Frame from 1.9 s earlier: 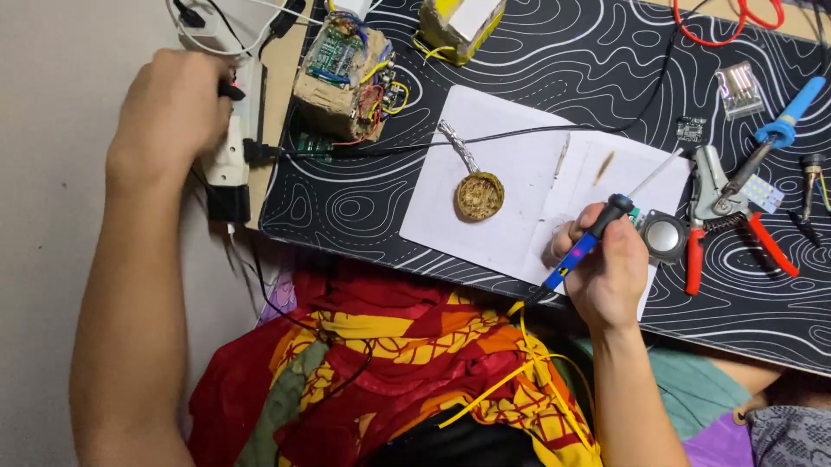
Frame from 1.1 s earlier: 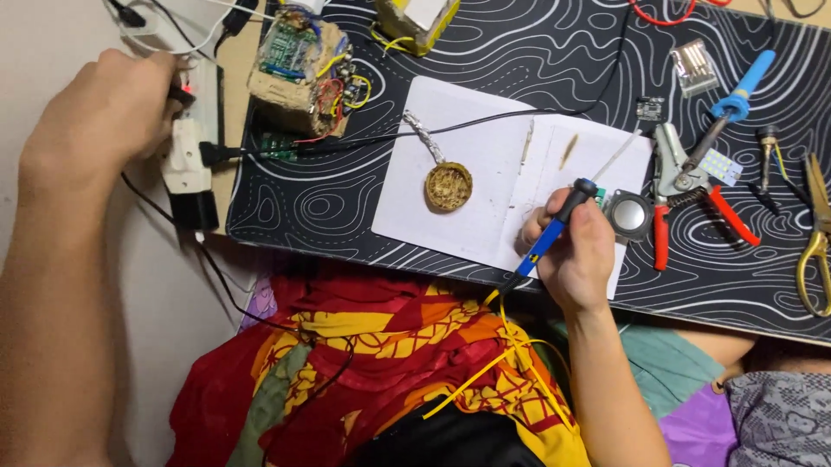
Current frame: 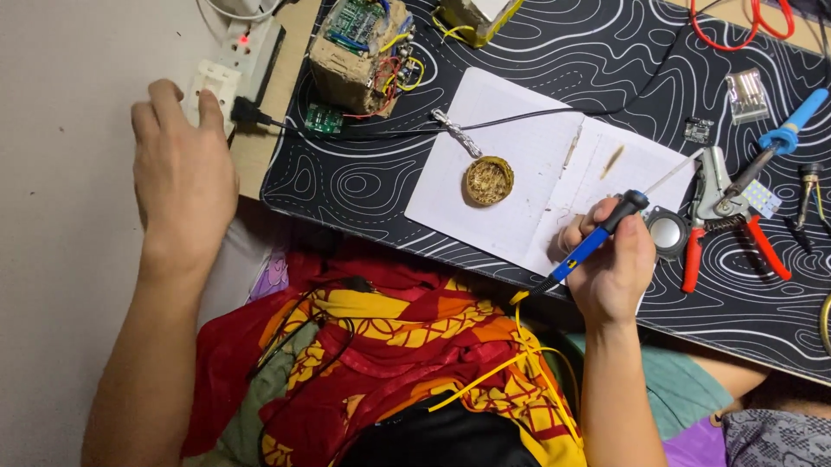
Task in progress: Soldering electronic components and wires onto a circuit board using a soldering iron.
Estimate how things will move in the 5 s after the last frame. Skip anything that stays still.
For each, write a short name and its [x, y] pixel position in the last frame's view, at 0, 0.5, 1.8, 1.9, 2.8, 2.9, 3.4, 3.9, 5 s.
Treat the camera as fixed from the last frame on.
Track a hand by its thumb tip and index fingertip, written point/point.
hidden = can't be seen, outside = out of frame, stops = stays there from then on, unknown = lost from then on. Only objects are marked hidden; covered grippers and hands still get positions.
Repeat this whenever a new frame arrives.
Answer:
blue and black soldering iron with yellow cord: [600, 235] [597, 235] [632, 221] [637, 225] [589, 232] [584, 236] [541, 232] [537, 242] [614, 288]
left hand: [205, 138]/[201, 94] [205, 48]/outside [569, 279]/[577, 275] [571, 283]/[581, 281] [567, 264]/[575, 264] [563, 265]/[571, 268] [520, 270]/[529, 273] [513, 286]/[522, 277] [573, 306]/[584, 296]
right hand: [634, 216]/[601, 216] [630, 216]/[598, 216] [675, 208]/[625, 199] [676, 217]/[626, 205] [598, 310]/[591, 298] [566, 315]/[565, 291] [599, 257]/[604, 241] [641, 210]/[642, 206] [724, 295]/[731, 282]

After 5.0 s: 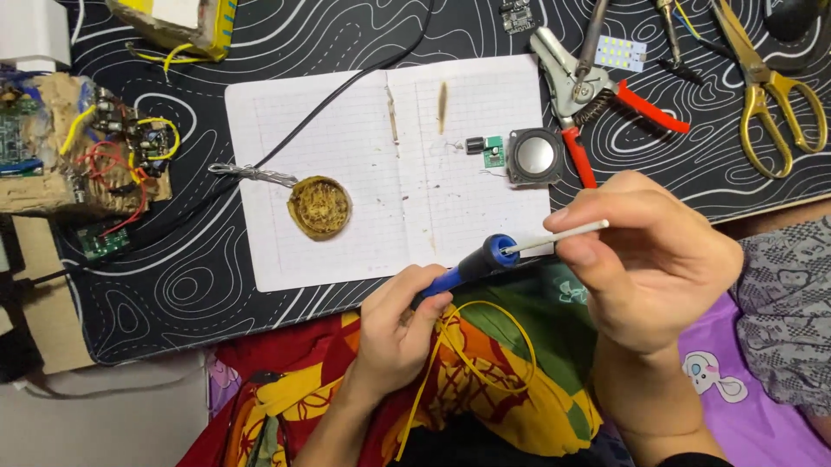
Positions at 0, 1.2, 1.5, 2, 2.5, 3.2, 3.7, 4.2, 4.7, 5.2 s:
blue and black soldering iron with yellow cord: [467, 270] [472, 287] [471, 287] [475, 290] [475, 288] [455, 284] [428, 283] [421, 282] [433, 310] [437, 322]
metal soldering tip sleeve with black nut: [670, 29] [670, 29] [670, 29] [670, 29] [670, 29] [670, 29] [690, 11] [653, 150] [617, 201] [611, 192]
left hand: [448, 296]/[454, 279] [453, 304]/[457, 286] [454, 305]/[458, 285] [454, 306]/[461, 288] [450, 309]/[459, 290] [436, 310]/[442, 290] [424, 317]/[426, 273] [403, 315]/[408, 283] [407, 351]/[412, 307] [412, 368]/[404, 321]
right hand: [564, 241]/[569, 217] [569, 279]/[569, 248] [575, 280]/[568, 245] [594, 275]/[574, 258] [626, 238]/[616, 229] [541, 243]/[548, 224] [691, 20]/outside [655, 171]/[669, 132] [618, 221]/[617, 186] [611, 201]/[601, 177]

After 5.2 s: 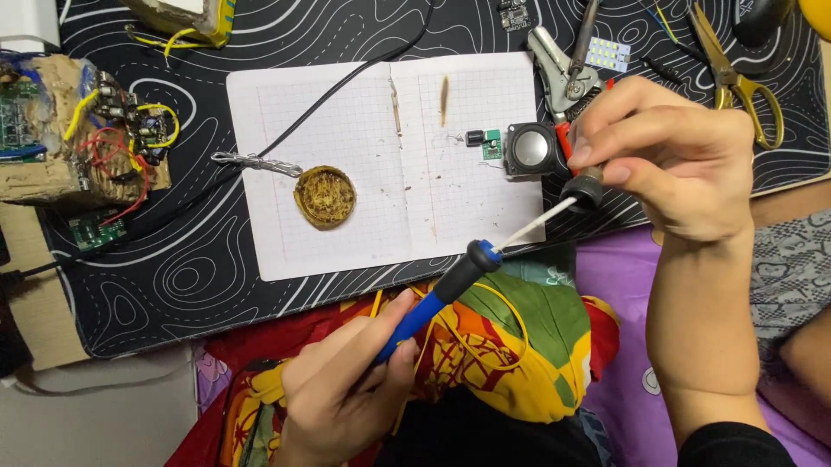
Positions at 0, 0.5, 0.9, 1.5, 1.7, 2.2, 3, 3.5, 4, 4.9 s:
blue and black soldering iron with yellow cord: [439, 297] [439, 292] [419, 283] [420, 293] [425, 289] [430, 287] [437, 288] [440, 276] [447, 259] [450, 237]
metal soldering tip sleeve with black nut: [600, 171] [569, 167] [567, 166] [559, 185] [569, 194] [553, 225] [520, 239] [521, 215] [503, 187] [498, 163]
left hand: [415, 342]/[407, 296] [407, 335]/[410, 295] [398, 324]/[393, 285] [436, 323]/[431, 267] [440, 305]/[440, 265] [444, 300]/[441, 264] [444, 302]/[448, 272] [442, 293]/[447, 259] [452, 278]/[451, 254] [456, 256]/[449, 232]
right hand: [600, 180]/[590, 157] [571, 181]/[573, 152] [560, 193]/[555, 167] [548, 216]/[538, 194] [544, 202]/[544, 197] [523, 258]/[527, 245] [517, 266]/[499, 246] [573, 246]/[581, 101] [479, 236]/[474, 214] [470, 213]/[460, 190]

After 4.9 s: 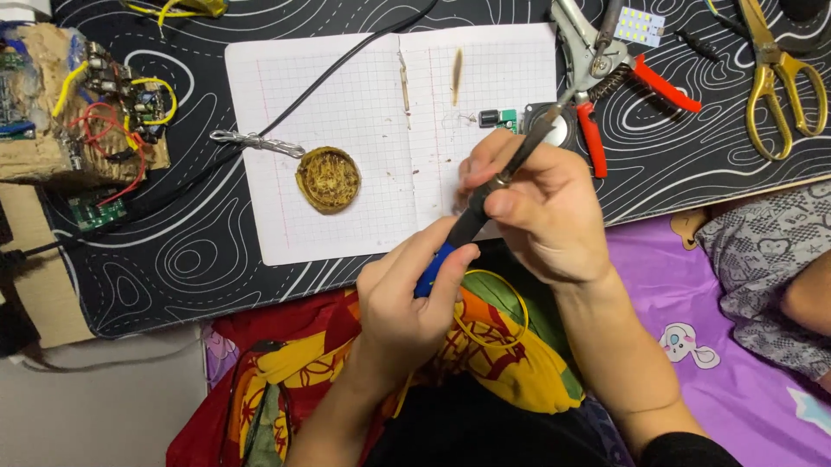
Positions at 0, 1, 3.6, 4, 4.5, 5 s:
blue and black soldering iron with yellow cord: [465, 228] [490, 201] [450, 161] [455, 176] [454, 181] [444, 169]
metal soldering tip sleeve with black nut: [523, 152] [490, 132] [462, 83] [462, 44] [435, 74] [423, 96]
left hand: [469, 249]/[463, 223] [345, 370]/[340, 354] outside outside [443, 112]/[456, 79] [412, 97]/[436, 64]
right hand: [488, 205]/[478, 179] [504, 173]/[473, 139] [472, 152]/[413, 126] [475, 170]/[435, 160] [471, 187]/[454, 151] [456, 202]/[466, 151]

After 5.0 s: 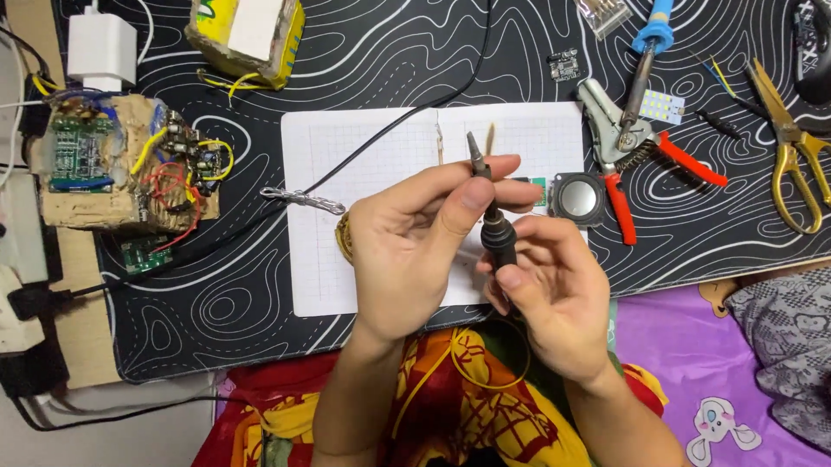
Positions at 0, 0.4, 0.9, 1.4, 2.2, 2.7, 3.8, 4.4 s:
blue and black soldering iron with yellow cord: [501, 249] [498, 254] [492, 259] [484, 265] [468, 251] [523, 204] [490, 205] [479, 212]
metal soldering tip sleeve with black nut: [484, 185] [480, 193] [471, 203] [455, 201] [430, 175] [513, 103] [474, 117] [470, 120]
left hand: [486, 195]/[504, 166] [482, 204]/[503, 182] [476, 209]/[498, 189] [459, 198]/[480, 186] [453, 180]/[435, 189] [521, 95]/[550, 97] [474, 100]/[500, 99] [479, 117]/[479, 112]
right hand: [506, 275]/[515, 229] [494, 284]/[521, 238] [491, 293]/[518, 249] [485, 299]/[505, 248] [497, 268]/[462, 255] [538, 224]/[493, 225] [488, 258]/[462, 232] [485, 261]/[455, 244]

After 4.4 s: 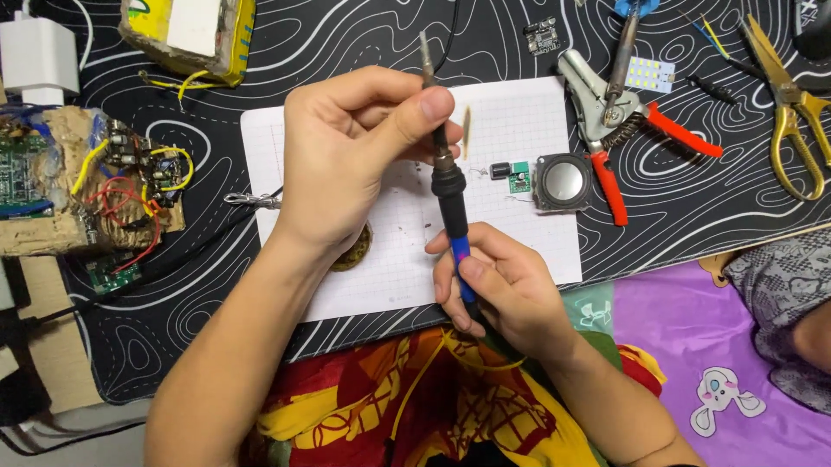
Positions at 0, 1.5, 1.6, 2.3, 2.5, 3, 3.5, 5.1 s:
metal soldering tip sleeve with black nut: [435, 110] [430, 123] [426, 124] [428, 126] [427, 127] [426, 128] [429, 124] hidden
left hand: [441, 111]/[442, 103] [425, 100]/[466, 89] [420, 98]/[463, 94] [427, 104]/[463, 106] [427, 106]/[463, 106] [425, 105]/[461, 108] [431, 111]/[461, 92] unknown
right hand: [465, 261]/[434, 244] [472, 251]/[441, 245] [471, 252]/[440, 246] [471, 256]/[440, 249] [471, 256]/[439, 249] [472, 257]/[440, 251] [474, 254]/[443, 247] [347, 435]/[313, 367]

